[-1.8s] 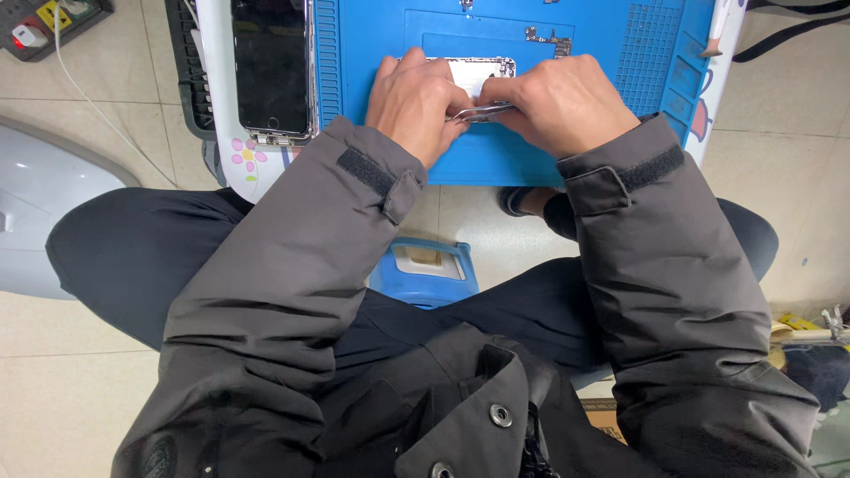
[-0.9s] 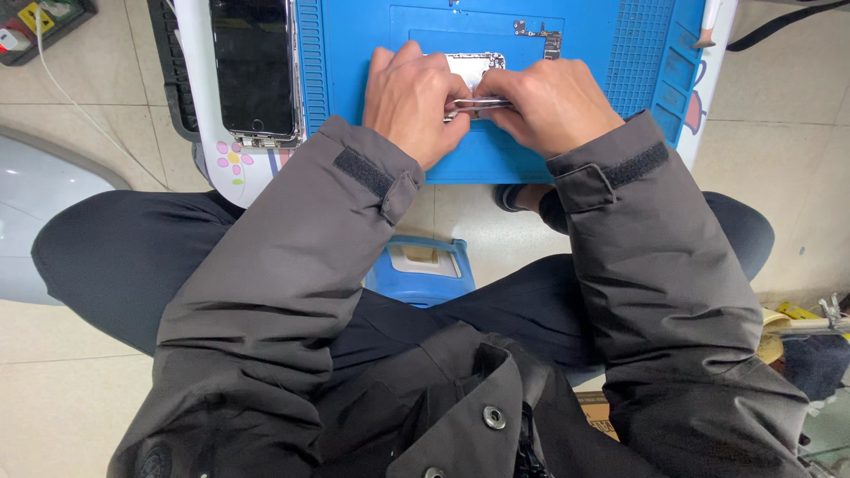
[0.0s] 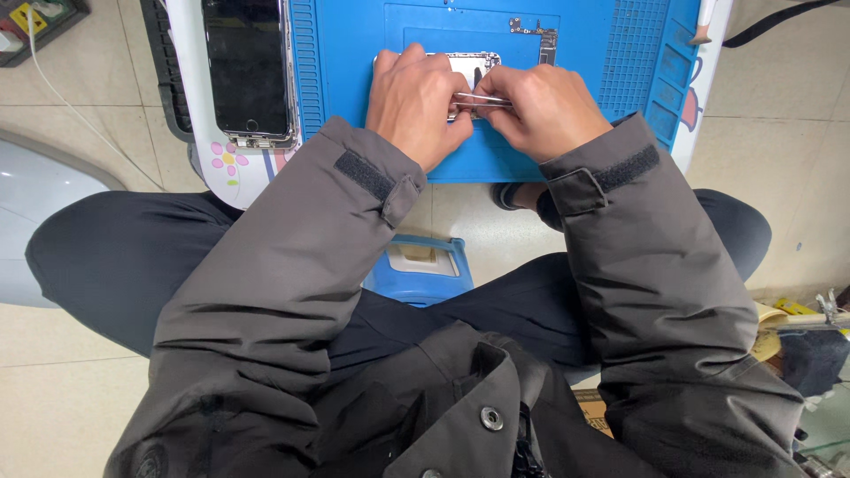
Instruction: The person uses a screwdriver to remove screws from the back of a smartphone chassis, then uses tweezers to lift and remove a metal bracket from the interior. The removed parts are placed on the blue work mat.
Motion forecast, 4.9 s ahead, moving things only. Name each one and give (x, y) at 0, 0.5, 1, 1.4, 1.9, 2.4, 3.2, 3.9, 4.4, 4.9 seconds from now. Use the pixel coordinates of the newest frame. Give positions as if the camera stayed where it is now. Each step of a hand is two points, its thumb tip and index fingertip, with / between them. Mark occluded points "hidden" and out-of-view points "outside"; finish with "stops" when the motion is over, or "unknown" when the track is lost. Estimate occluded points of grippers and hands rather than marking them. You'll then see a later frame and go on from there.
curved metal tweezers: (489, 100) (490, 111) (493, 112) (498, 109) (487, 114) (485, 114) (477, 119) stops
left hand: (466, 105)/(459, 109) (473, 119)/(466, 119) (463, 120)/(454, 127) (464, 123)/(458, 118) (461, 120)/(456, 117) (457, 122)/(447, 120) (454, 123)/(456, 112) (462, 118)/(453, 111) (455, 125)/(456, 113) (456, 126)/(460, 115)
right hand: (489, 105)/(486, 98) (492, 111)/(482, 114) (487, 114)/(481, 115) (486, 120)/(489, 119) (490, 123)/(482, 119) (490, 124)/(480, 121) (478, 121)/(483, 112) stops

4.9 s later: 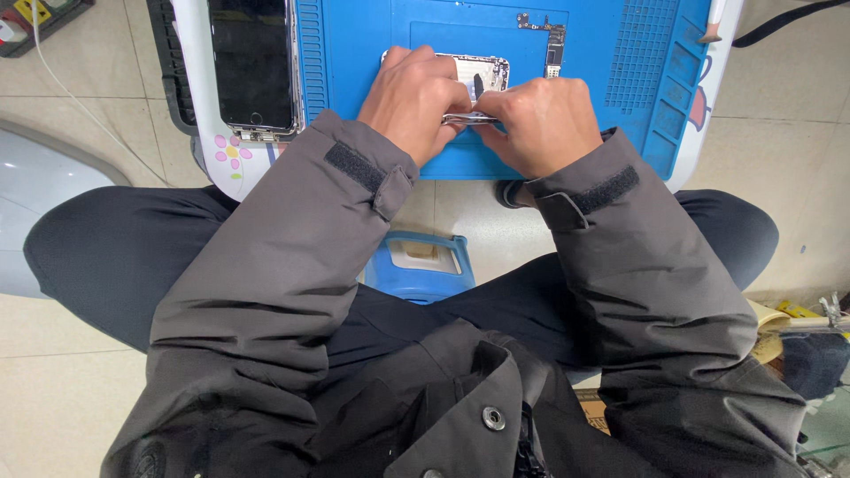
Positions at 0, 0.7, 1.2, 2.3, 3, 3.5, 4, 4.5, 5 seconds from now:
curved metal tweezers: (482, 119) (521, 106) (510, 92) (508, 90) (502, 83) (517, 76) (530, 71) stops
right hand: (479, 119)/(488, 117) (483, 132)/(505, 94) (492, 99)/(496, 88) (504, 99)/(508, 105) (502, 103)/(508, 109) (497, 92)/(503, 94) (499, 91)/(511, 88) (501, 95)/(508, 93) (501, 95)/(518, 100)

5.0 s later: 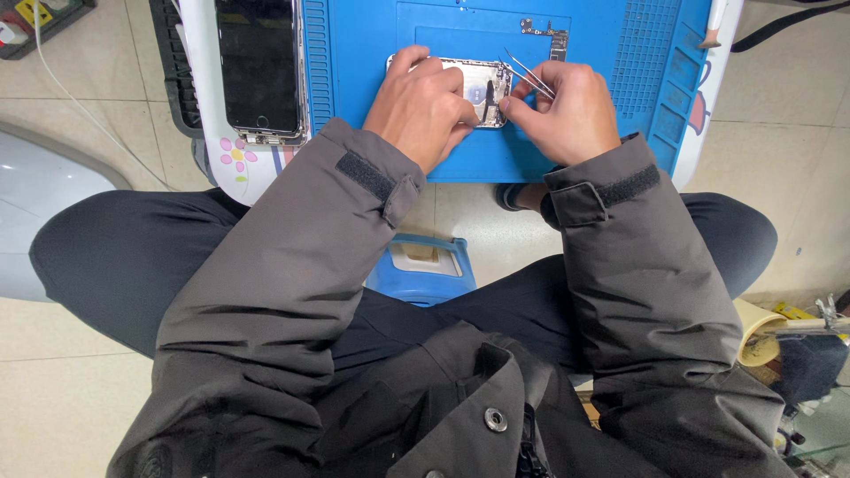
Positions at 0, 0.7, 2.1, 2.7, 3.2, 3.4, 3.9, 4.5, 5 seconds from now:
curved metal tweezers: (535, 82) (531, 81) (648, 89) stops
left hand: (474, 122)/(473, 123) (470, 120)/(468, 131) (472, 113)/(466, 124) (487, 107)/(462, 119) (474, 111)/(460, 119) (455, 108)/(459, 120) (455, 105)/(470, 104) (454, 103)/(458, 96) (460, 101)/(465, 89)
right hand: (505, 100)/(522, 105) (514, 101)/(519, 105) (628, 73)/(640, 72) (487, 136)/(484, 131) (485, 128)/(485, 124) (485, 123)/(485, 123) (495, 112)/(494, 134) (491, 120)/(479, 121) (497, 125)/(486, 124)

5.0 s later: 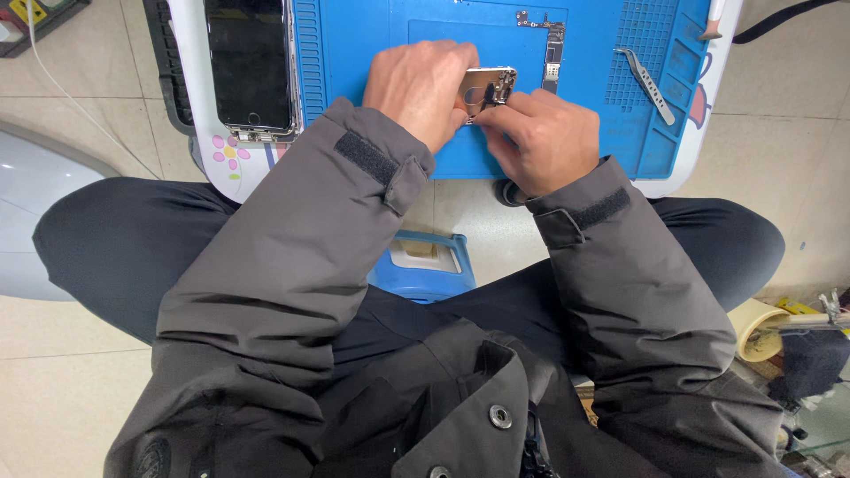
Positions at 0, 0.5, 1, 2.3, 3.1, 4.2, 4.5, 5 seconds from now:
open smartphone chassis: (460, 96) (461, 95) (462, 64) (454, 54) stops
left hand: (454, 96)/(459, 83) (443, 85)/(457, 89) (462, 79)/(466, 52) (448, 58)/(438, 82) (452, 59)/(445, 77) (472, 59)/(467, 41) (458, 55)/(445, 78) (455, 53)/(443, 79)
right hand: (491, 120)/(480, 119) (493, 115)/(479, 119) (486, 109)/(479, 86) (499, 107)/(479, 78) (492, 100)/(477, 87) (493, 100)/(467, 82) (513, 87)/(494, 77) (494, 96)/(477, 84)

